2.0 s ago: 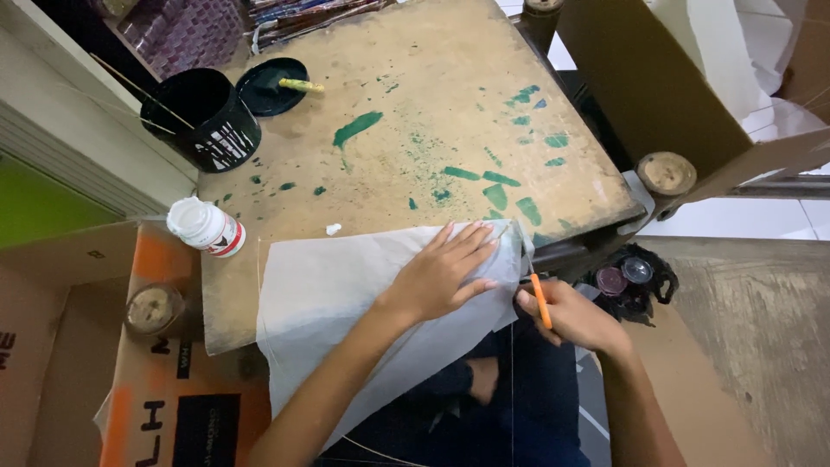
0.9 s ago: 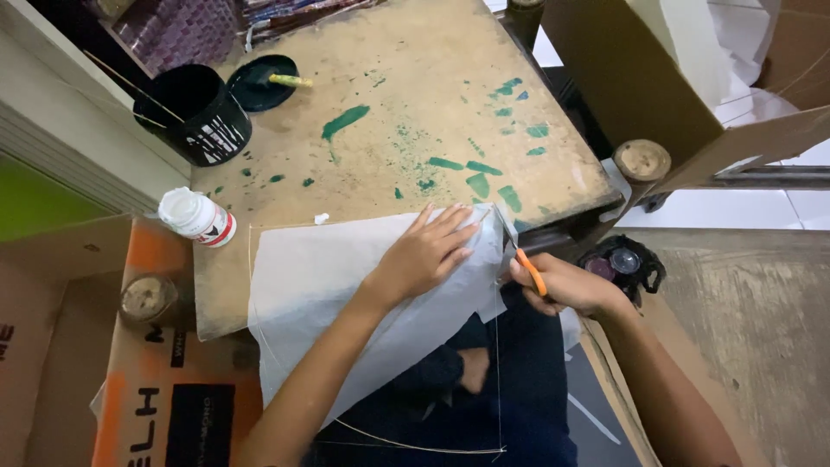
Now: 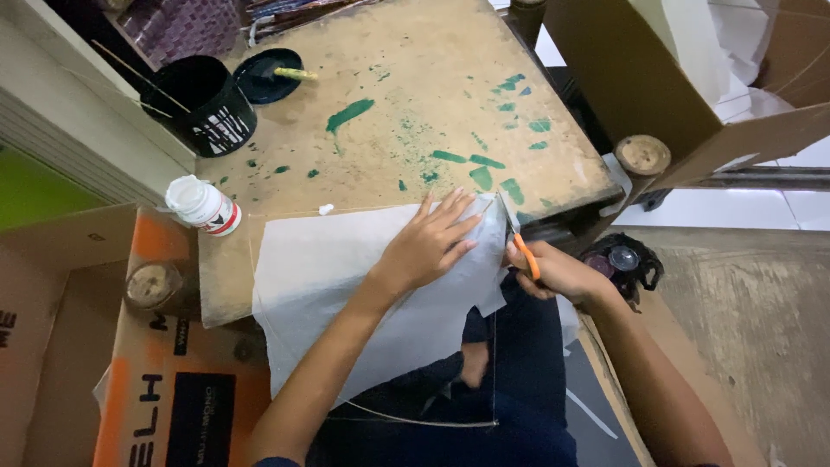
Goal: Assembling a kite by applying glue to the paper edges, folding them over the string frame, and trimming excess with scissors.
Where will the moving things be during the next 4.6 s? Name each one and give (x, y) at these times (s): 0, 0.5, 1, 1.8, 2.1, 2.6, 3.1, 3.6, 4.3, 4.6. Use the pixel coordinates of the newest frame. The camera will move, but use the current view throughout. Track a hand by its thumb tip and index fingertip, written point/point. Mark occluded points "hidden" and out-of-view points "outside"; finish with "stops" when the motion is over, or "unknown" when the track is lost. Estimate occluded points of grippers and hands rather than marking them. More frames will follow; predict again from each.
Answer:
orange-handled scissors: (517, 237) (516, 237) (513, 232) (517, 224) (519, 221) (520, 225) (520, 231) (521, 231) (517, 226) (513, 220)
right hand: (503, 245)/(523, 278) (503, 246)/(528, 282) (501, 239)/(526, 271) (502, 240)/(532, 270) (505, 231)/(528, 275) (506, 225)/(533, 272) (504, 243)/(528, 280) stops

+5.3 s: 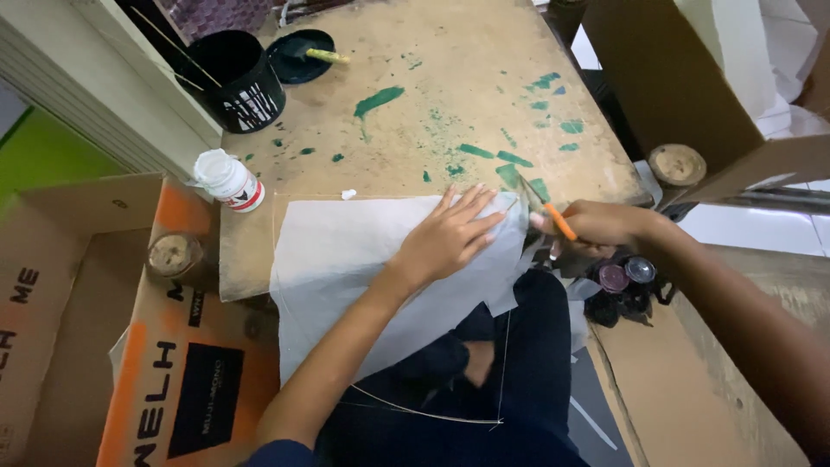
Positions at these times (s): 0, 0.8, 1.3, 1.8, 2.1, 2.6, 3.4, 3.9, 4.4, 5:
orange-handled scissors: (550, 209) (561, 144) (539, 78) (507, 47) (515, 48) (521, 63) (525, 67) (515, 43) (524, 42) (506, 54)
white paper kite with bamboo frame: (383, 285) (417, 271) (420, 221) (415, 192) (418, 184) (406, 194) (421, 170) (438, 148) (444, 127) (460, 122)
left hand: (494, 237)/(506, 214) (471, 168)/(475, 154) (445, 103)/(447, 92) (457, 90)/(438, 73) (466, 89)/(443, 72) (472, 110)/(452, 89) (436, 131)/(428, 111) (451, 124)/(444, 106) (451, 105)/(445, 79) (413, 139)/(421, 122)
right hand: (542, 230)/(563, 258) (547, 148)/(527, 178) (516, 107)/(520, 115) (490, 68)/(498, 99) (500, 71)/(504, 100) (510, 71)/(512, 119) (536, 99)/(526, 52) (526, 81)/(526, 34) (533, 77)/(538, 36) (522, 88)/(527, 36)

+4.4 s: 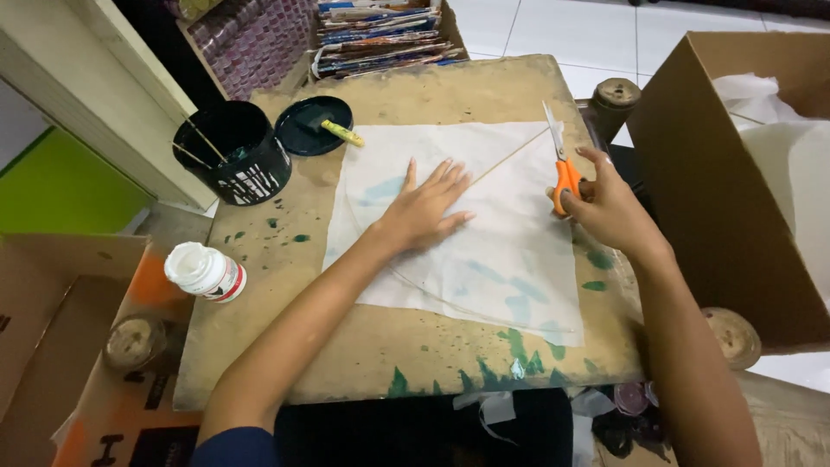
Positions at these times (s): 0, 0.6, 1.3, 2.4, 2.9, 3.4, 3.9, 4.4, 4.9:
orange-handled scissors: (563, 167) (539, 183) (535, 186) (388, 282) (247, 332) (185, 365) stops
white paper kite with bamboo frame: (460, 227) (478, 227) (491, 236) (480, 212) (480, 212) (480, 212) (480, 212) (486, 231) (477, 222)
left hand: (470, 214)/(469, 179) (422, 243)/(434, 223) (426, 238)/(447, 223) (312, 270)/(313, 243) (205, 346)/(207, 316) (181, 353)/(183, 323) (336, 290)/(337, 273) (362, 267)/(358, 258) (352, 238)/(354, 236)
right hand: (568, 199)/(580, 153) (554, 215)/(567, 156) (554, 218)/(558, 158) (442, 280)/(418, 220) (314, 299)/(274, 265) (268, 299)/(225, 281) (477, 247)/(456, 209) (543, 212)/(531, 183) (512, 203)/(490, 174)

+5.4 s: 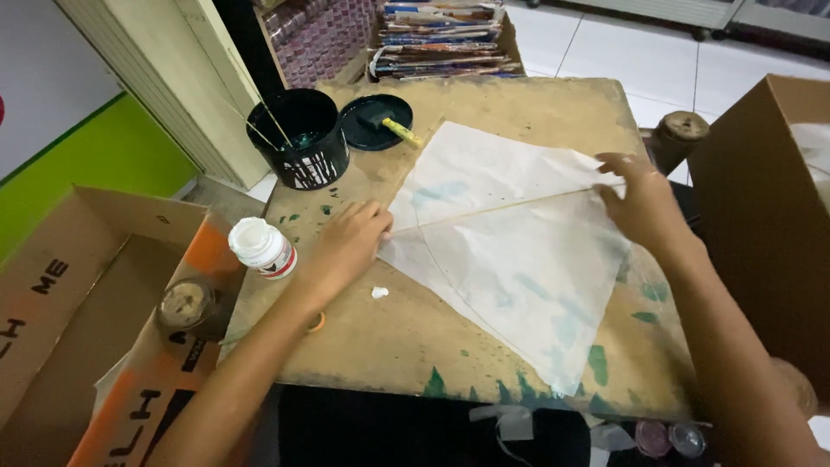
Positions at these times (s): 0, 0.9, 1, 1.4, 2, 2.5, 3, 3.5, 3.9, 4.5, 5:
white paper kite with bamboo frame: (508, 233) (511, 238) (512, 239) (518, 253) (542, 243) (528, 233) (496, 230) (515, 223) (509, 221) (489, 220) (488, 221)
left hand: (384, 232)/(383, 230) (381, 215)/(380, 217) (384, 208)/(383, 210) (394, 193)/(406, 177) (435, 246)/(430, 207) (425, 256)/(412, 223) (385, 255)/(387, 224) (403, 241)/(396, 215) (509, 273)/(497, 227) (520, 273)/(512, 215) (508, 270)/(502, 213)
right hand: (603, 193)/(601, 160) (639, 209)/(658, 188) (649, 218)/(669, 196) (679, 273)/(692, 224) (687, 311)/(738, 260) (604, 334)/(620, 287) (565, 336)/(559, 278) (645, 297)/(665, 256) (639, 257)/(641, 212) (583, 236)/(617, 197) (592, 244)/(638, 202)

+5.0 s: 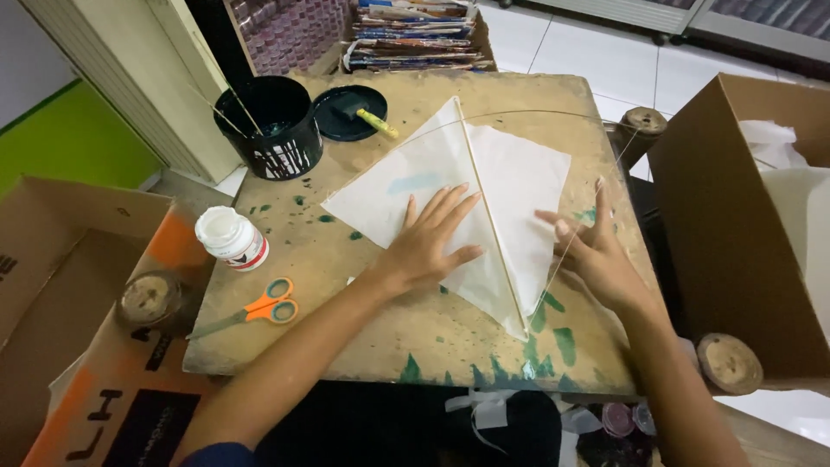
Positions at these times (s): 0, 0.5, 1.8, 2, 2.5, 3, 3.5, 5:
white paper kite with bamboo frame: (464, 205) (476, 206) (483, 204) (490, 200) (490, 198) (490, 199) (492, 195) (487, 203)
left hand: (483, 251)/(477, 197) (464, 252)/(458, 207) (462, 251)/(456, 221) (459, 250)/(456, 222) (459, 253)/(459, 223) (450, 250)/(451, 214) (407, 223)/(403, 192) (514, 251)/(509, 210)
right hand: (563, 227)/(607, 187) (593, 236)/(643, 194) (516, 269)/(510, 231) (523, 264)/(521, 218) (532, 257)/(518, 217) (554, 240)/(548, 202) (579, 249)/(575, 217) (578, 322)/(557, 279)

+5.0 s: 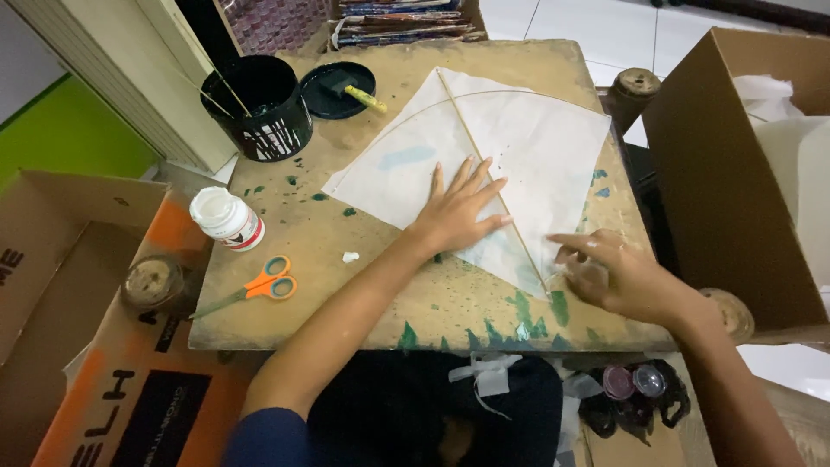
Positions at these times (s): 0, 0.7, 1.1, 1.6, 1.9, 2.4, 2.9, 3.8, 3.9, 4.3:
right hand: (571, 283)/(550, 242) (566, 268)/(560, 211) (567, 279)/(555, 226) (571, 287)/(550, 252) (561, 281)/(538, 237) (559, 271)/(564, 210) (569, 296)/(546, 238) (572, 287)/(549, 246) (573, 285)/(547, 251) (564, 284)/(545, 252)

